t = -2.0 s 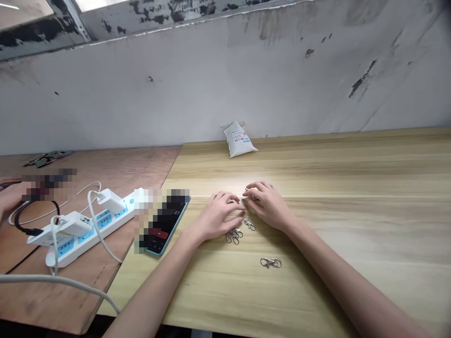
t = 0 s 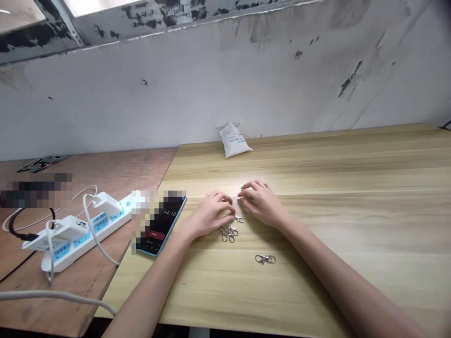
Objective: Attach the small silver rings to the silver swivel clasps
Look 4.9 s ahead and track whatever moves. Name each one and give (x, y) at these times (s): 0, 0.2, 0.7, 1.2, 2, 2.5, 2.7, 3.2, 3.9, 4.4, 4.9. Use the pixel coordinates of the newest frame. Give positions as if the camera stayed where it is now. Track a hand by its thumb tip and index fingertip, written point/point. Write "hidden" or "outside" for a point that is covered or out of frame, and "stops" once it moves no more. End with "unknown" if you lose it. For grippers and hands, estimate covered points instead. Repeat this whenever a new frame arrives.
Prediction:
silver swivel clasp: (239, 220) (240, 219) (236, 210) (233, 200) (227, 196) (234, 197) hidden hidden hidden hidden hidden
silver swivel clasp: hidden hidden hidden hidden hidden hidden hidden (223, 232) (225, 218) (226, 217) (225, 205)
left hand: (234, 217)/(236, 215) (234, 217)/(235, 216) (233, 212)/(233, 212) (230, 201)/(235, 200) (224, 195)/(226, 196) (229, 200)/(231, 203) (229, 205)/(231, 207) (217, 200)/(219, 201) (224, 220)/(223, 223) (223, 216)/(226, 219) (221, 206)/(223, 209)
right hand: (244, 197)/(240, 199) (244, 197)/(240, 198) (233, 209)/(231, 212) (235, 202)/(231, 206) (236, 199)/(233, 197) (240, 194)/(238, 197) (231, 203)/(229, 208) (239, 208)/(239, 207) (227, 218)/(227, 220) (231, 215)/(230, 217) (229, 207)/(231, 210)

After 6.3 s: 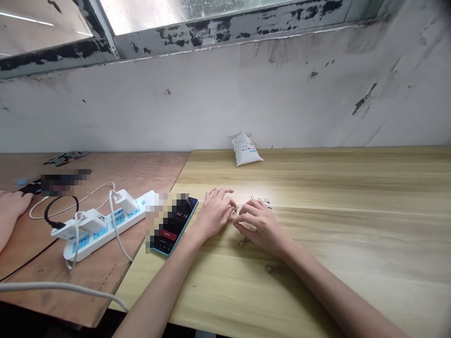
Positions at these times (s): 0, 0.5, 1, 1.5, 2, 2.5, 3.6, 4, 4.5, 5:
silver swivel clasp: (243, 243) (243, 243) (243, 243) (249, 238) (245, 215) (235, 214) (247, 212) (245, 214) (246, 210) (241, 206)
left hand: (233, 207)/(235, 210) (236, 205)/(238, 206) (228, 204)/(229, 206) (248, 246)/(249, 242) (244, 213)/(246, 217) (242, 206)/(246, 217) (242, 211)/(247, 210) (241, 211)/(248, 211) (241, 211)/(244, 212) (237, 208)/(238, 208)
right hand: (237, 221)/(236, 227) (241, 211)/(239, 216) (246, 213)/(243, 216) (258, 204)/(254, 208) (250, 210)/(245, 211) (239, 213)/(236, 216) (248, 208)/(250, 222) (251, 211)/(255, 220) (247, 207)/(250, 216) (245, 210)/(236, 210)

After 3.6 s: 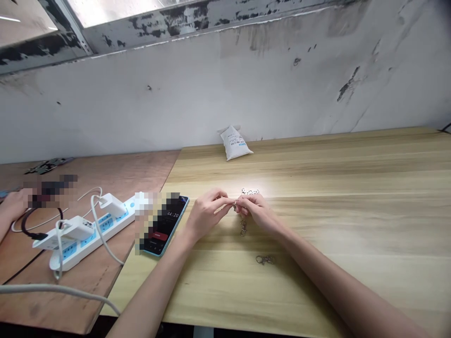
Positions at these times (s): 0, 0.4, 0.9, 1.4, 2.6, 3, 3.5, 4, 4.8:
silver swivel clasp: (235, 206) (233, 207) (234, 204) (229, 200) (234, 203) (233, 199) (230, 199) (224, 196) (232, 200)
left hand: (231, 205)/(235, 204) (229, 205)/(237, 204) (229, 205)/(233, 205) (225, 202)/(227, 202) (233, 206)/(235, 206) (232, 204)/(234, 205) (227, 202)/(228, 203) (221, 197)/(222, 198) (228, 204)/(230, 205)
right hand: (236, 201)/(239, 215) (239, 204)/(243, 213) (234, 200)/(238, 209) (233, 204)/(224, 205) (234, 201)/(234, 207) (234, 199)/(233, 206) stops

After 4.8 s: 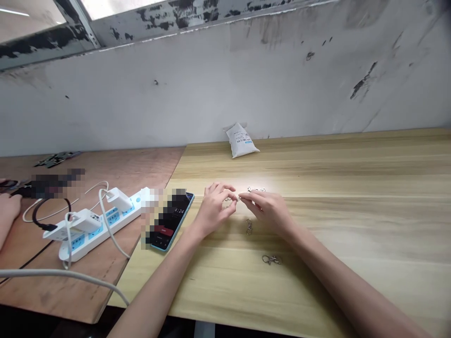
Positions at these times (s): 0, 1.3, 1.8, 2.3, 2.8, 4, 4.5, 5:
silver swivel clasp: (249, 227) (241, 214) (238, 200) (241, 201) hidden hidden hidden hidden
left hand: (234, 201)/(236, 203) (238, 209)/(241, 213) (239, 199)/(239, 200) (240, 203)/(244, 204) (232, 199)/(234, 201) (229, 296)/(242, 285) unknown
right hand: (243, 199)/(238, 200) (248, 201)/(244, 202) (241, 199)/(240, 207) (245, 199)/(243, 203) (238, 210)/(242, 214) (240, 207)/(247, 216) (241, 208)/(246, 216) (249, 195)/(246, 201)

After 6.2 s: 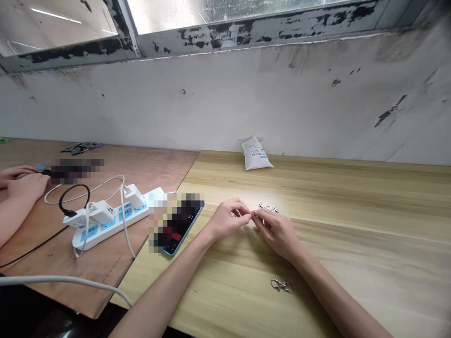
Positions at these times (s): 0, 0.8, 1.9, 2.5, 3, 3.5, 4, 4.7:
left hand: (254, 215)/(254, 219) (247, 213)/(248, 215) (246, 210)/(247, 213) (247, 211)/(249, 214) (232, 209)/(233, 213) (232, 210)/(234, 212) (255, 224)/(258, 215) (247, 221)/(247, 221)
right hand: (255, 216)/(250, 220) (256, 218)/(252, 220) (251, 225)/(254, 229) (263, 211)/(262, 214) (272, 205)/(272, 208) (272, 204)/(272, 208) (274, 202)/(274, 208) (292, 238)/(289, 235)

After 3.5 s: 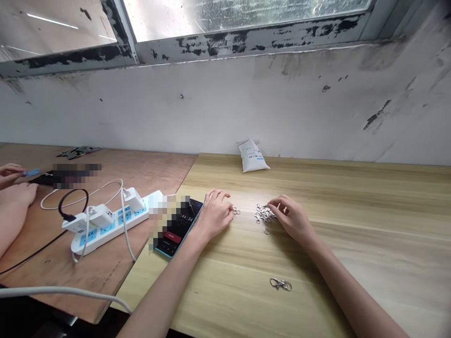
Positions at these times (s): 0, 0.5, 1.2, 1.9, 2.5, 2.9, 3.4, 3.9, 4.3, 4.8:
silver swivel clasp with ring: (280, 284) (280, 284) (280, 284) (258, 222) (257, 223) (256, 220) (254, 219) (257, 220) (256, 225) (256, 224)
left hand: (231, 211)/(232, 214) (253, 224)/(256, 216) (245, 221)/(245, 222) (245, 215)/(247, 213) (254, 222)/(257, 224) (252, 221)/(252, 225) (253, 218)/(254, 221) (256, 221)/(258, 223) (256, 223)/(257, 226) (253, 223)/(256, 226)
right hand: (269, 205)/(269, 208) (271, 203)/(272, 209) (288, 237)/(286, 235) (257, 221)/(258, 227) (260, 217)/(260, 220) (259, 218)/(259, 222) (255, 222)/(252, 222) (259, 219)/(261, 234) (257, 220)/(257, 234) (257, 220)/(255, 232)

